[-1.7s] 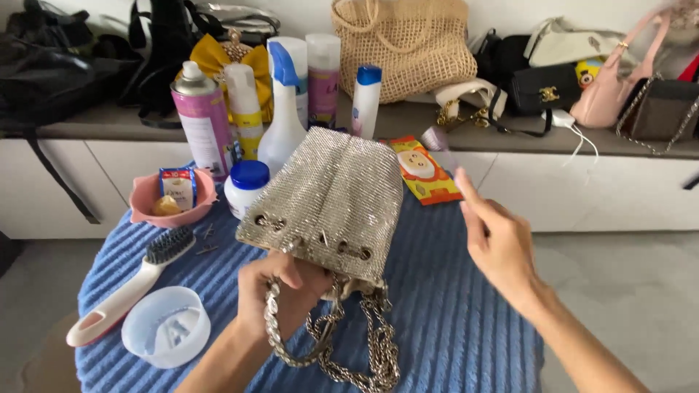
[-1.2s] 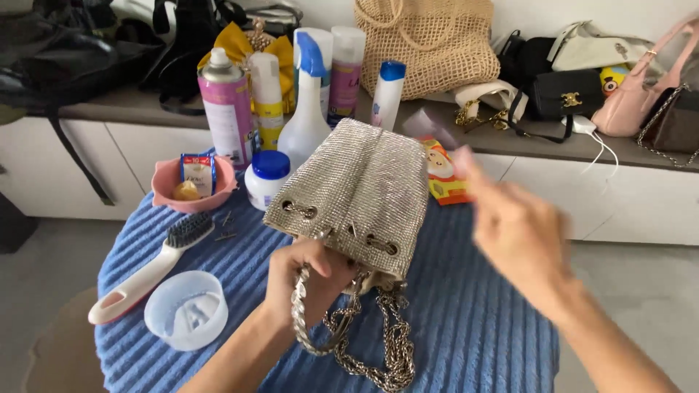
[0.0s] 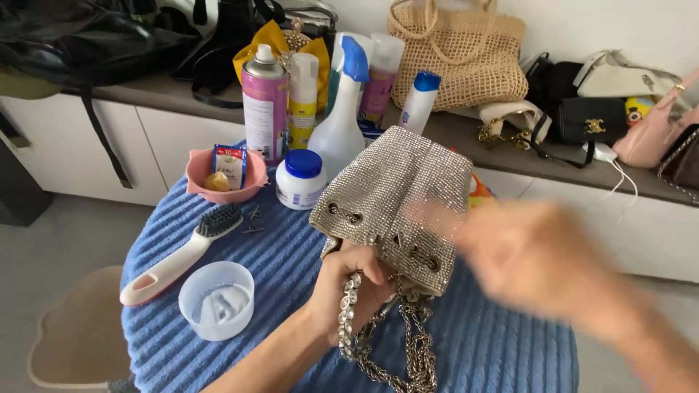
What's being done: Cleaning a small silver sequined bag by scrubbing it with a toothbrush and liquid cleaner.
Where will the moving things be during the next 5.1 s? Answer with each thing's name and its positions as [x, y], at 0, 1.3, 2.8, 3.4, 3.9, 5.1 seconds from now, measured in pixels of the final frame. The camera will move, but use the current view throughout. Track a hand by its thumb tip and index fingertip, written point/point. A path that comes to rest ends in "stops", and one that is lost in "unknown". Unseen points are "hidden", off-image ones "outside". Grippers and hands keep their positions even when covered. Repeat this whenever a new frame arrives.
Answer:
purple toothbrush: [448, 224] [456, 274] [445, 253] [424, 260] [453, 226] [467, 241]
left hand: [378, 278]/[353, 276] [370, 274]/[344, 278] [361, 264]/[342, 268] [356, 263]/[333, 268] [359, 261]/[334, 272] [372, 264]/[402, 239]
right hand: [482, 227]/[445, 214] [505, 296]/[471, 281] [477, 268]/[450, 244] [488, 274]/[444, 250] [495, 241]/[458, 214] [503, 261]/[474, 232]

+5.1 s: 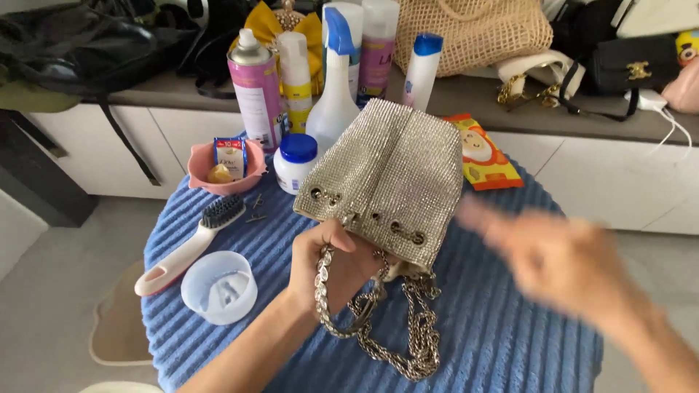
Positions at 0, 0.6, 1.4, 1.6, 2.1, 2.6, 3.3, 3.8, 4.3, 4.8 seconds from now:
silver sequined bag: [388, 178] [386, 176] [381, 175] [380, 173] [383, 180] [385, 175] [380, 177] [335, 191] stops
purple toothbrush: [464, 213] [483, 174] [486, 198] [489, 195] [450, 241] [424, 234] [443, 240] [475, 250] [327, 259] [314, 275]
translucent plastic cup: [220, 286] [220, 286] [220, 286] [220, 286] [220, 286] [220, 286] [220, 286] [226, 286] [242, 259] [240, 252]
left hand: [352, 246]/[384, 217] [348, 246]/[392, 199] [341, 240]/[349, 220] [342, 242]/[339, 233] [343, 246]/[340, 255] [341, 245]/[341, 236] [301, 256]/[332, 243] [249, 316]/[202, 262] [251, 275]/[238, 238] [240, 293]/[257, 247]
right hand: [506, 231]/[470, 203] [507, 222]/[471, 200] [490, 239]/[472, 230] [488, 236]/[480, 236] [484, 255]/[455, 244] [485, 236]/[437, 234] [479, 255]/[443, 235] [499, 277]/[478, 244] [390, 299]/[327, 264] [363, 338]/[311, 256]

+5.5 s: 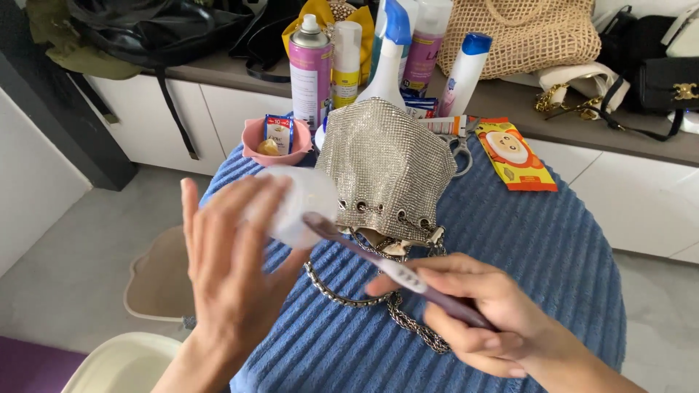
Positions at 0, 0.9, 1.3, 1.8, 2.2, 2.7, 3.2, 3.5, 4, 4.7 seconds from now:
silver sequined bag: [386, 169] [386, 169] [386, 169] [432, 167] [458, 174] [494, 189] [496, 184] [483, 181] [484, 169] [479, 175]
purple toothbrush: [399, 273] [470, 179] [436, 66] [554, 102] [598, 130] [562, 199] [485, 194] [476, 222] [447, 182] [458, 212]
translucent plastic cup: [295, 204] [252, 242] stops
left hand: [303, 238]/[276, 193] [314, 282]/[294, 232] [358, 275]/[334, 207] [355, 244]/[349, 233] [448, 206]/[445, 169] [483, 244]/[481, 183] [483, 262]/[491, 183] [472, 250]/[483, 164] [461, 242]/[470, 169] [458, 244]/[466, 170]
right hand: [434, 279]/[375, 284] [487, 193]/[441, 186] [386, 112]/[414, 77] [489, 145]/[533, 127] [538, 165]/[576, 148] [572, 222]/[562, 188] [514, 232]/[495, 190] [512, 262]/[486, 212] [487, 248]/[458, 180] [508, 271]/[466, 205]

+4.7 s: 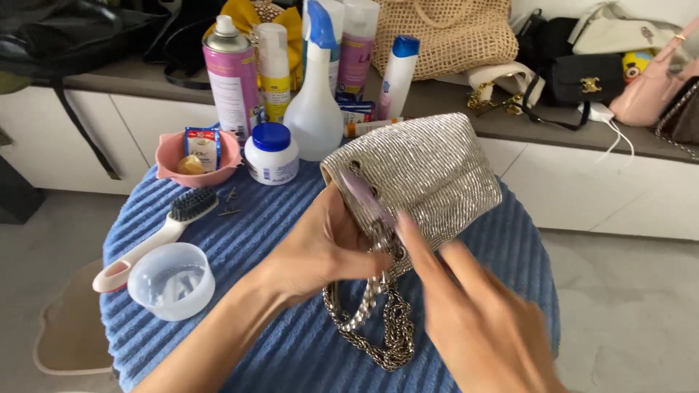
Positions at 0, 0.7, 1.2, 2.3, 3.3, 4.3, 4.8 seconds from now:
silver sequined bag: [415, 183] [423, 191] [400, 217] [397, 220] [399, 222] [401, 218] [403, 245]
purple toothbrush: [395, 226] [412, 224] [436, 168] [418, 169] [436, 174] [466, 272] [516, 219]
left hand: [396, 263]/[399, 182] [389, 240]/[399, 182] [362, 241]/[364, 179] [356, 261]/[377, 183] [358, 270]/[380, 199] [355, 253]/[369, 191] [297, 189]/[380, 200]
right hand: [449, 282]/[402, 218] [418, 263]/[411, 214] [463, 207]/[437, 178] [466, 181]/[418, 183] [462, 191]/[439, 168] [506, 264]/[465, 249] [529, 245]/[517, 212]

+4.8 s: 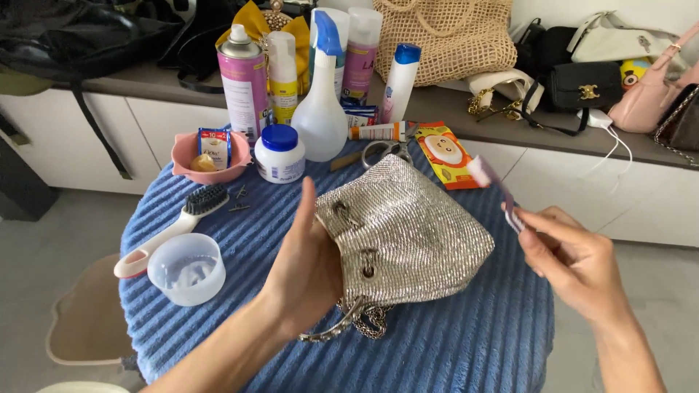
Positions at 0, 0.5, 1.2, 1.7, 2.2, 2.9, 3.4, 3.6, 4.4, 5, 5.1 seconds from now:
silver sequined bag: [404, 235] [410, 204] [401, 201] [392, 202] [388, 202] [381, 198] [383, 199] [380, 197] [394, 214] stops
purple toothbrush: [511, 214] [458, 231] [463, 216] [446, 245] [473, 267] [406, 166] [416, 252] [466, 244] [431, 302] [348, 268] [380, 233]
translucent plastic cup: [187, 269] [187, 269] [187, 269] [187, 269] [187, 269] [187, 269] [187, 269] [187, 269] [187, 269] [322, 217] [336, 210]
left hand: [307, 182]/[383, 194] [326, 137]/[406, 160] [310, 154]/[395, 172] [360, 212]/[372, 190] [354, 230]/[316, 219] [360, 230]/[342, 158] [328, 171]/[363, 162] [323, 169]/[362, 163] [211, 307]/[119, 252] [324, 232]/[322, 194] [336, 221]/[336, 185]
right hand: [523, 239]/[513, 208] [488, 237]/[465, 222] [482, 232]/[464, 216] [459, 271]/[449, 239] [485, 285]/[479, 254] [437, 170]/[401, 166] [437, 271]/[411, 238] [465, 282]/[454, 244] [435, 321]/[432, 283] [394, 291]/[358, 266] [409, 271]/[380, 246]

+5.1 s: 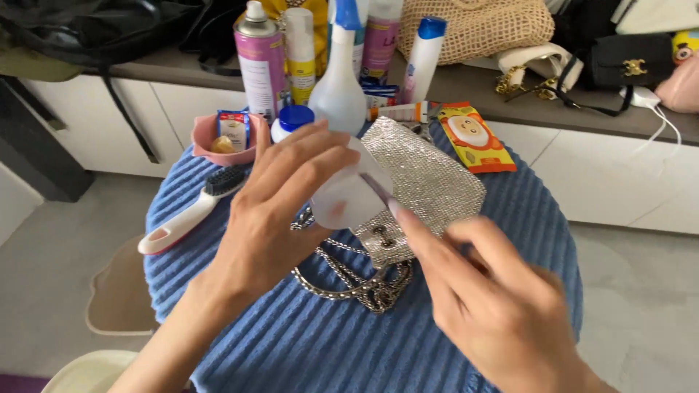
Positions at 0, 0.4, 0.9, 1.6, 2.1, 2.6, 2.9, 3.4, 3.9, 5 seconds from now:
purple toothbrush: [395, 207] [415, 194] [437, 198] [437, 159] [425, 166] [403, 192] [436, 216] [514, 226] [444, 253] [437, 281]
translucent plastic cup: [349, 183] [376, 154] [397, 130] [390, 130] [390, 136] [400, 123] [395, 154] [237, 215] [247, 223] [247, 223]
left hand: [350, 195]/[350, 157] [364, 168]/[385, 122] [392, 134]/[413, 113] [393, 154]/[395, 93] [393, 158]/[405, 111] [402, 137]/[422, 134] [397, 154]/[411, 173] [275, 246]/[220, 191] [337, 213]/[353, 207] [325, 159]/[380, 161]
right hand: [424, 247]/[395, 220] [437, 229]/[424, 192] [457, 218]/[449, 182] [446, 199]/[437, 162] [459, 206]/[431, 164] [411, 222]/[400, 188] [458, 221]/[417, 218] [532, 242]/[496, 222] [464, 286]/[461, 239] [460, 314]/[450, 271]

